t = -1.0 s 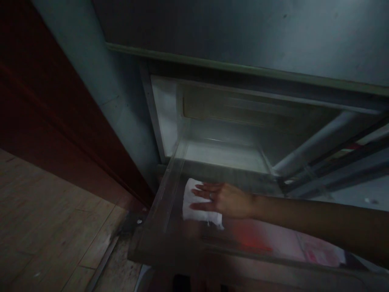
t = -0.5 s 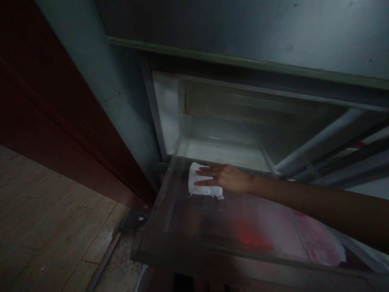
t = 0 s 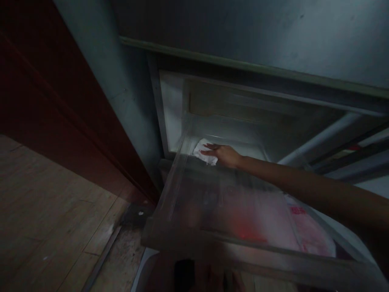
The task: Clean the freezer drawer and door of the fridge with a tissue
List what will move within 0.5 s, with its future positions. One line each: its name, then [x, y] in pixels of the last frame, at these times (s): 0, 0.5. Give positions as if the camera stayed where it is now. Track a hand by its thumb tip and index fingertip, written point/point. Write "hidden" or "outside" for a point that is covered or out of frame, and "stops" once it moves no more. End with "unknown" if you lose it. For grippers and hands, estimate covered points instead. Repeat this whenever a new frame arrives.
white tissue: [205, 152] [208, 207]
right hand: [217, 157]/[199, 153] [214, 209]/[199, 216]

